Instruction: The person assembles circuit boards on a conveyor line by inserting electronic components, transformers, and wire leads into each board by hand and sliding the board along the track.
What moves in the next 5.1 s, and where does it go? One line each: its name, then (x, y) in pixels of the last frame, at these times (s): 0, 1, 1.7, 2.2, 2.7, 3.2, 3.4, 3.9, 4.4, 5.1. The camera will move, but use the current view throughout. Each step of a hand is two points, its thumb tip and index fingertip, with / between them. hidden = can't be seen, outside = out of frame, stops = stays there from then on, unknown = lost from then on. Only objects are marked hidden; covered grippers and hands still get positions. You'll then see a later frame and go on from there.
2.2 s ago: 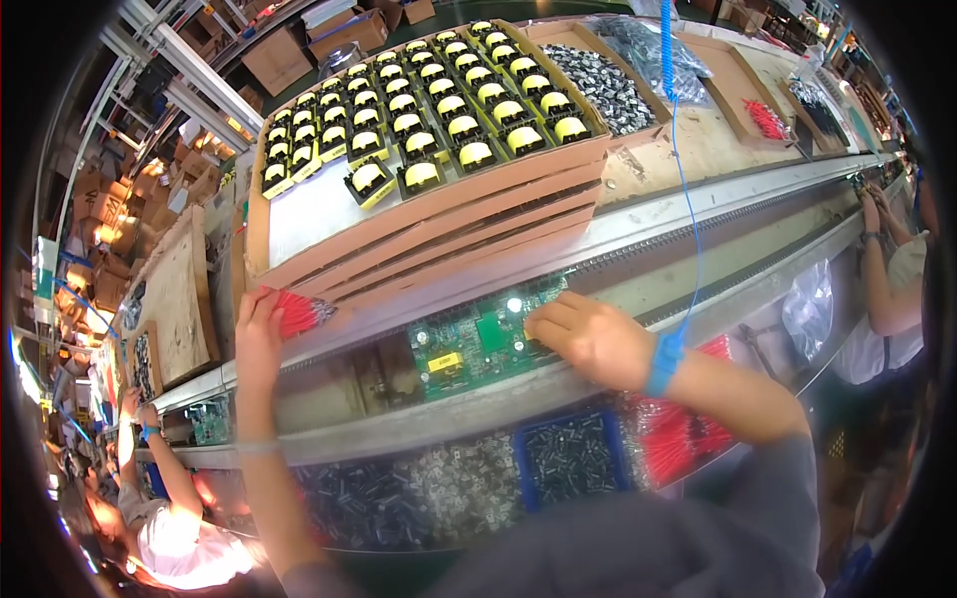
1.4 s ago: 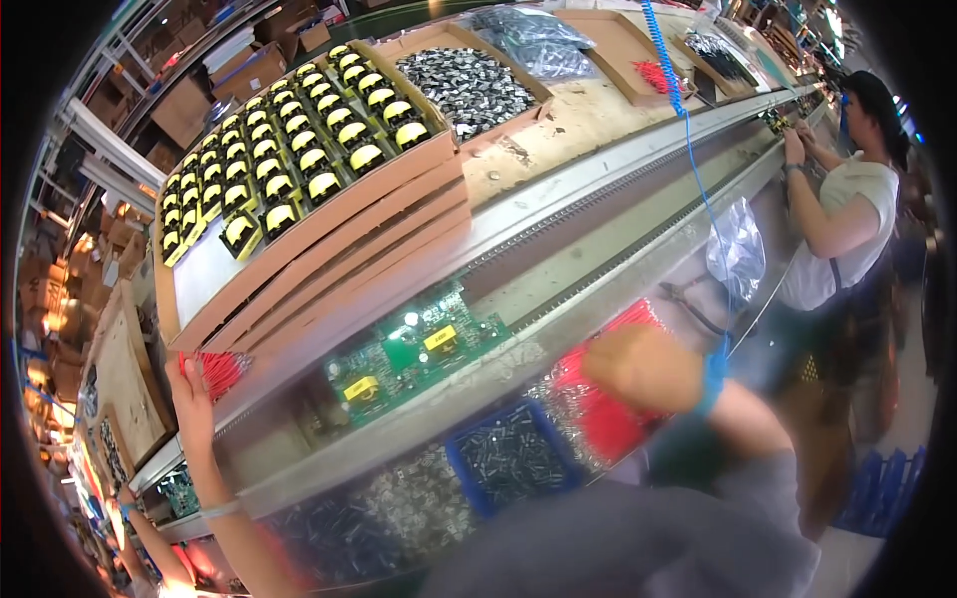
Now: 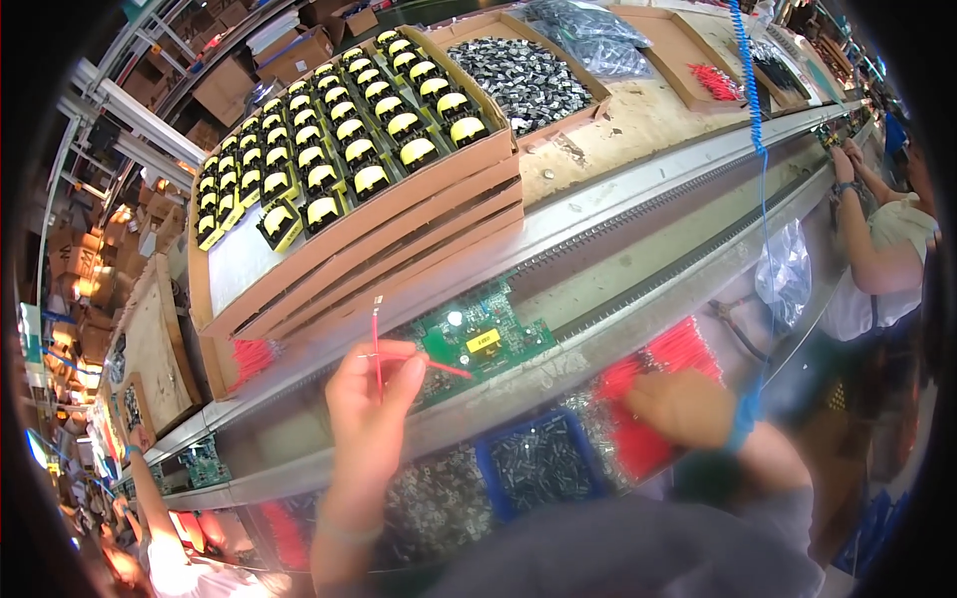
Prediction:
long red wire lead: (440, 365) (443, 294) stops
long red wire lead: (377, 341) (423, 305) (400, 314) (319, 368) (349, 378) (358, 351) (361, 348) (361, 349) (362, 347) (349, 341)
short red wire lead: hidden hidden (521, 284) (516, 285) (513, 287) (496, 298) (488, 290) (477, 290) stops
short red wire lead: hidden hidden hidden hidden hidden hidden hidden hidden (469, 341) (409, 326)
left hand: (416, 361)/(406, 346) (453, 300)/(442, 301) (392, 324)/(398, 328) (325, 384)/(340, 370) (343, 379)/(337, 369) (370, 353)/(364, 352) (374, 351)/(366, 350) (376, 351)/(368, 349) (377, 349)/(368, 348) (280, 515)/(267, 498)
right hand: (647, 413)/(640, 402) (633, 405)/(628, 391) (525, 290)/(529, 281) (526, 285)/(533, 277) (519, 294)/(525, 282) (509, 310)/(507, 295) (497, 304)/(495, 291) (498, 296)/(505, 292) (491, 339)/(489, 328) (420, 332)/(425, 318)

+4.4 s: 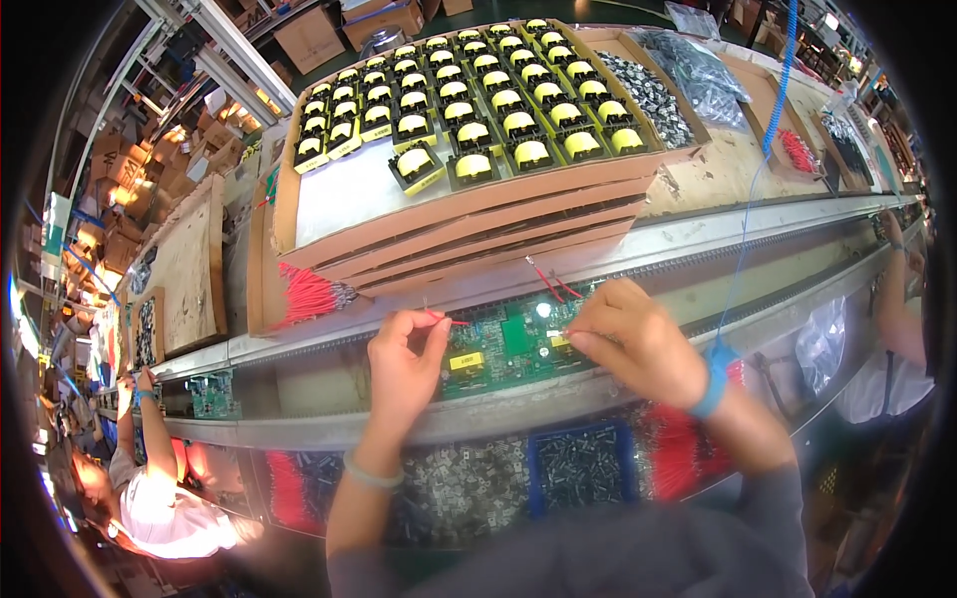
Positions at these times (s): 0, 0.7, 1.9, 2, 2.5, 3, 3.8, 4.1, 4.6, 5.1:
short red wire lead: (567, 335) (495, 308) (468, 317) (468, 317) (468, 317) (468, 317) (468, 317) (468, 317) (468, 317) (477, 312)
short red wire lead: hidden hidden hidden hidden hidden (425, 369) (443, 361) (442, 325) hidden hidden
left hand: (447, 322)/(437, 319) (284, 467)/(275, 447) (273, 490)/(267, 479) (268, 494)/(267, 487) (279, 477)/(277, 464) (410, 379)/(416, 364) (427, 391)/(431, 377) (438, 370)/(439, 348) (423, 391)/(426, 367) (247, 386)/(227, 380)
right hand: (580, 338)/(580, 328) (500, 316)/(509, 304) (730, 423)/(729, 412) (729, 437)/(728, 426) (741, 425)/(738, 418) (742, 413)/(725, 391) (574, 352)/(568, 329) (555, 343)/(550, 325) (553, 350)/(546, 336) (510, 441)/(487, 394)

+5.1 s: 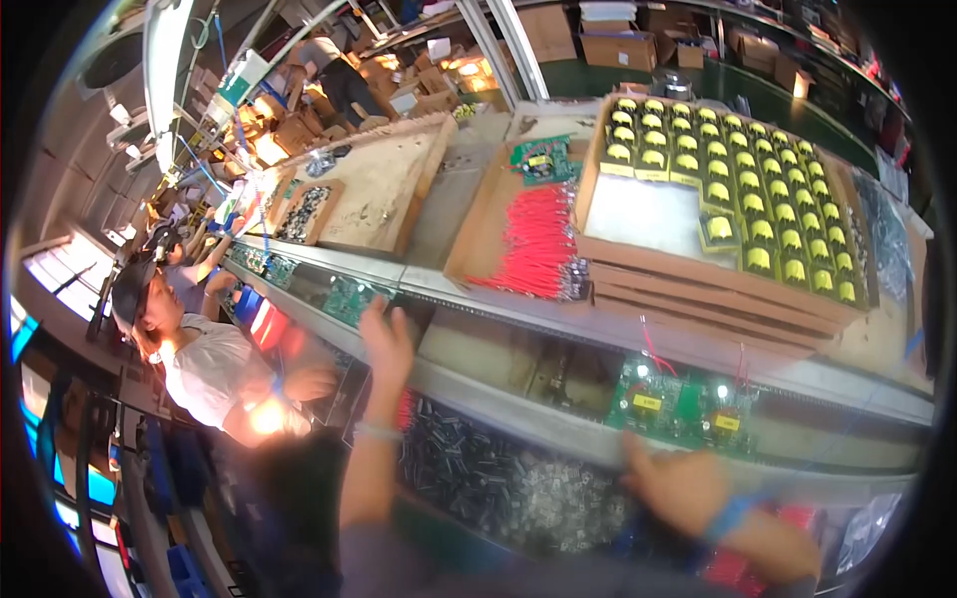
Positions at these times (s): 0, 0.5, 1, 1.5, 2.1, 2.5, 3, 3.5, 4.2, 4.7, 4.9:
green circuit board with yellow transformers: (686, 407) (688, 407) (789, 432) (887, 449) stops
green circuit board: (350, 302) (365, 294) (379, 312) (489, 345) (658, 397) (672, 400) stops
long red wire lead: (739, 368) (791, 384) (833, 399) hidden (912, 421) stops
long red wire lead: (649, 344) (715, 366) (776, 387) (896, 417) stops
left hand: (405, 313)/(387, 298) (377, 291)/(351, 283) (384, 313)/(374, 299) (462, 358)/(452, 324) (632, 453)/(643, 392) (645, 454)/(656, 404) (640, 560)/(664, 550) (643, 556)/(662, 548) (653, 553)/(681, 539) (633, 521)/(661, 509) (633, 515)/(658, 505)
right hand: (628, 486)/(635, 438) (596, 458)/(612, 412) (702, 472)/(722, 449) (843, 472)/(852, 468) (642, 559)/(645, 548) (657, 561)/(655, 548) (716, 499)/(719, 481) (730, 470)/(734, 451) (730, 455)/(742, 430) (732, 453)/(751, 422) (732, 452)/(751, 423)

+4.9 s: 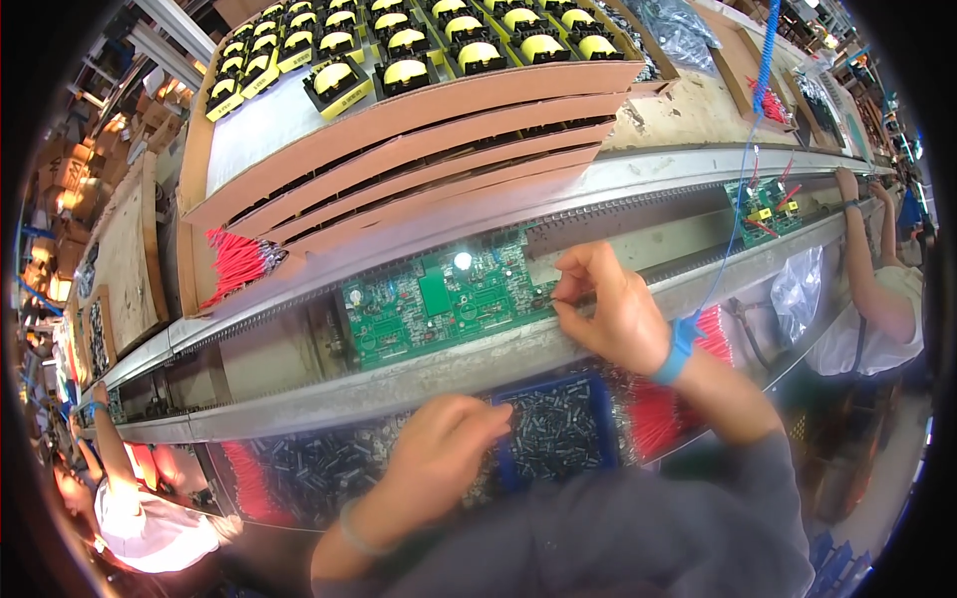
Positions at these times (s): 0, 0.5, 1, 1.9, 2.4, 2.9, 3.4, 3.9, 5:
left hand: (497, 433)/(510, 412) (444, 398)/(451, 379) (404, 380)/(406, 367) (425, 344)/(427, 334) (423, 342)/(422, 334) (424, 342)/(421, 335) (426, 343)/(421, 336) (434, 345)/(429, 339) (427, 468)/(430, 464)
right hand: (566, 303)/(565, 262) (561, 307)/(560, 277) (568, 327)/(561, 304) (451, 492)/(456, 482) (447, 493)/(450, 483) (434, 496)/(428, 479) (442, 499)/(443, 482) (497, 457)/(488, 442) (525, 316)/(519, 311)

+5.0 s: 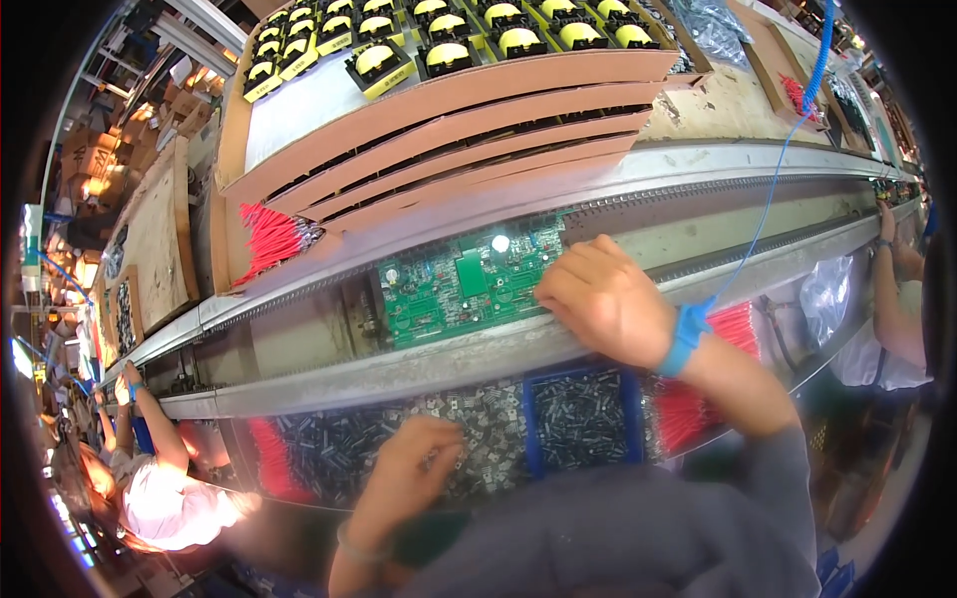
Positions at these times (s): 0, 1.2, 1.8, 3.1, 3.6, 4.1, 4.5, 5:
left hand: (453, 451)/(456, 447) (460, 340)/(472, 328) (506, 319)/(507, 308) (456, 446)/(467, 428) (460, 441)/(455, 429) (351, 391)/(342, 373) (395, 343)/(394, 332) (409, 335)/(404, 330)
right hand: (559, 302)/(554, 297) (474, 446)/(477, 433) (483, 453)/(476, 442) (469, 339)/(466, 329) (447, 326)/(447, 316) (438, 369)/(433, 357) (390, 452)/(389, 447) (434, 470)/(424, 453)

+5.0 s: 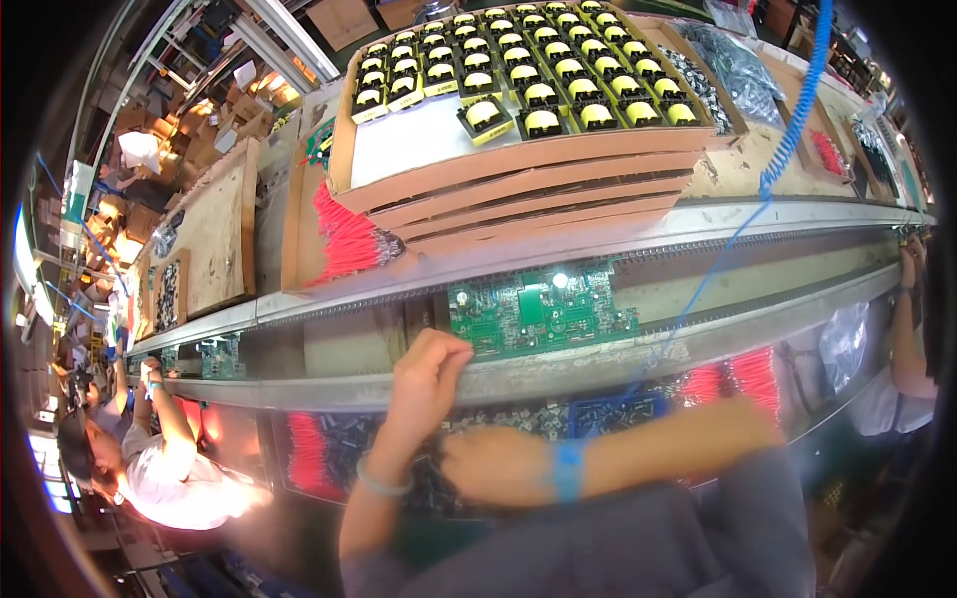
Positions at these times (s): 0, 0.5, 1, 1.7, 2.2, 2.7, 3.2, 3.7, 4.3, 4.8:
green circuit board: (540, 309) (540, 309) (540, 309) (540, 309) (540, 309) (540, 309) (567, 307) (571, 301) stops
small black capacitor: hidden (588, 358) (578, 330) (563, 317) (560, 321) (557, 320) hidden hidden hidden hidden
small black capacitor: hidden hidden hidden hidden hidden (455, 411) (457, 390) (488, 327) stops
left hand: (467, 354)/(464, 348) (469, 355)/(465, 350) (475, 362)/(474, 354) (406, 453)/(414, 437) (416, 437)/(426, 417) (449, 429)/(453, 400) (457, 401)/(458, 378) (483, 345)/(485, 331) (490, 342)/(485, 326) (491, 337)/(484, 321)
right hand: (470, 480)/(463, 464) (593, 376)/(586, 356) (587, 339)/(579, 320) (578, 319)/(571, 308) (577, 323)/(568, 314) (575, 325)/(568, 318) (610, 336)/(600, 326) stops

